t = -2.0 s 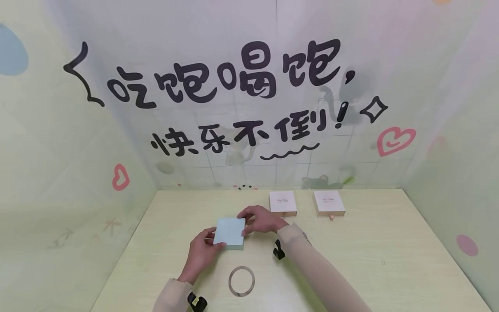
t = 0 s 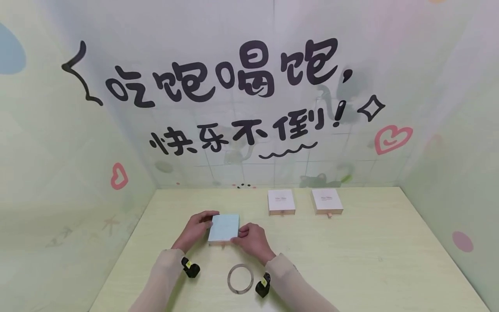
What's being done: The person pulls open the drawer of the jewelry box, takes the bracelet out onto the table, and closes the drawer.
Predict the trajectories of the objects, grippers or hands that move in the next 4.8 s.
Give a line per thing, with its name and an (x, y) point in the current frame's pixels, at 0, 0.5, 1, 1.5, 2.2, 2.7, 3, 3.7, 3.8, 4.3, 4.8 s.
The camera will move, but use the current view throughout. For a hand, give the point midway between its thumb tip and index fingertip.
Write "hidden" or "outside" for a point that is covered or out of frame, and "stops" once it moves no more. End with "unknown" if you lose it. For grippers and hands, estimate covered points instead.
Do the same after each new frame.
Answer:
pale pink jewelry box: (281, 202) (281, 202) (281, 202) (281, 202) (281, 201) (281, 202) (281, 201) (280, 203) (279, 203) (277, 208) (273, 214)
left hand: (208, 217) (210, 212) (221, 193) (240, 186) (262, 187) (265, 192) (265, 192) (262, 197) (261, 198) (259, 206) (257, 216)
right hand: (229, 236) (234, 230) (255, 211) (279, 197) (284, 205) (283, 206) (284, 206) (284, 207) (284, 206) (282, 206) (277, 207)

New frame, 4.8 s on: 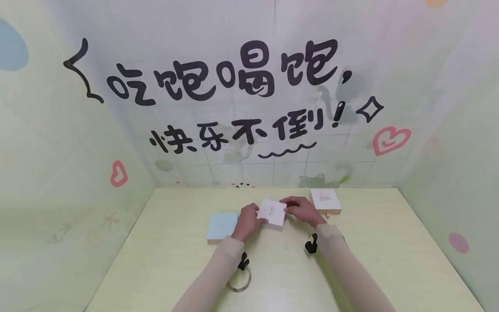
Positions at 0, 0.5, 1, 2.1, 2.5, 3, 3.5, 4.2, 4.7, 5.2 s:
pale pink jewelry box: (272, 213) (269, 221) stops
left hand: (256, 215) (254, 223) (253, 227) (269, 221) stops
right hand: (276, 206) (270, 209) (269, 213) (276, 220) (275, 223) (275, 223) (278, 224) (285, 224) (289, 224) (293, 225)

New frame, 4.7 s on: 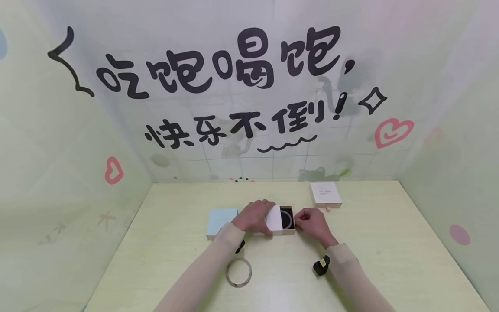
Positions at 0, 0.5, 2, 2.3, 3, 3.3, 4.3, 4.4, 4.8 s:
right hand: (289, 220) (293, 220) (301, 220) (299, 218) (289, 215) (282, 216) (278, 219) stops

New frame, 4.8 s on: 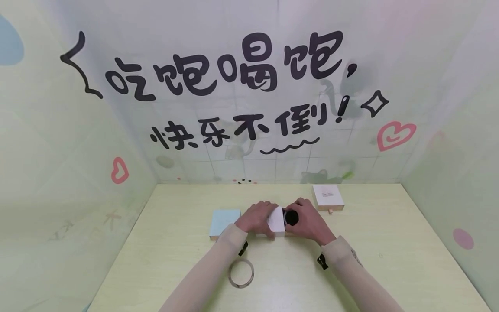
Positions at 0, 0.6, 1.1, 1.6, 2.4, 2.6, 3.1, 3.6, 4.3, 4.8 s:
translucent bangle bracelet: (293, 218) (290, 223) (285, 244) (279, 265) (281, 270) stops
right hand: (278, 219) (276, 223) (270, 242) (266, 266) (266, 274) (267, 273) (273, 247) (286, 219) (303, 207) (302, 220)

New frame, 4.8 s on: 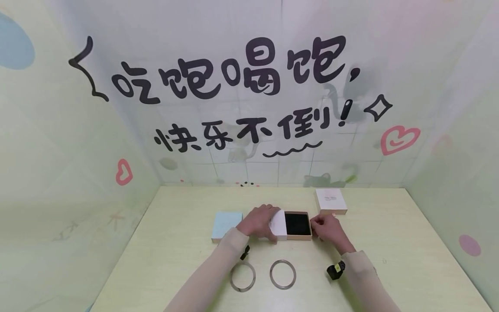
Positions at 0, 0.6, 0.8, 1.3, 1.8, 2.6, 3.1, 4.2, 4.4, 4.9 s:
right hand: (304, 223) (305, 226) (304, 226) (303, 226) (302, 225) (295, 225) (293, 224) (281, 225) stops

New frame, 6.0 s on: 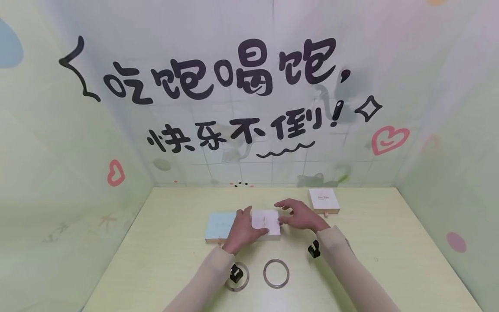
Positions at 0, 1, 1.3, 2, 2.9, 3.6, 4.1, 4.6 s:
left hand: (252, 218) (250, 226) (250, 225) (249, 217) (253, 211) (254, 211) (259, 205) (281, 190)
right hand: (270, 212) (267, 216) (269, 217) (275, 223) (277, 230) (278, 228) (293, 213) (321, 202)

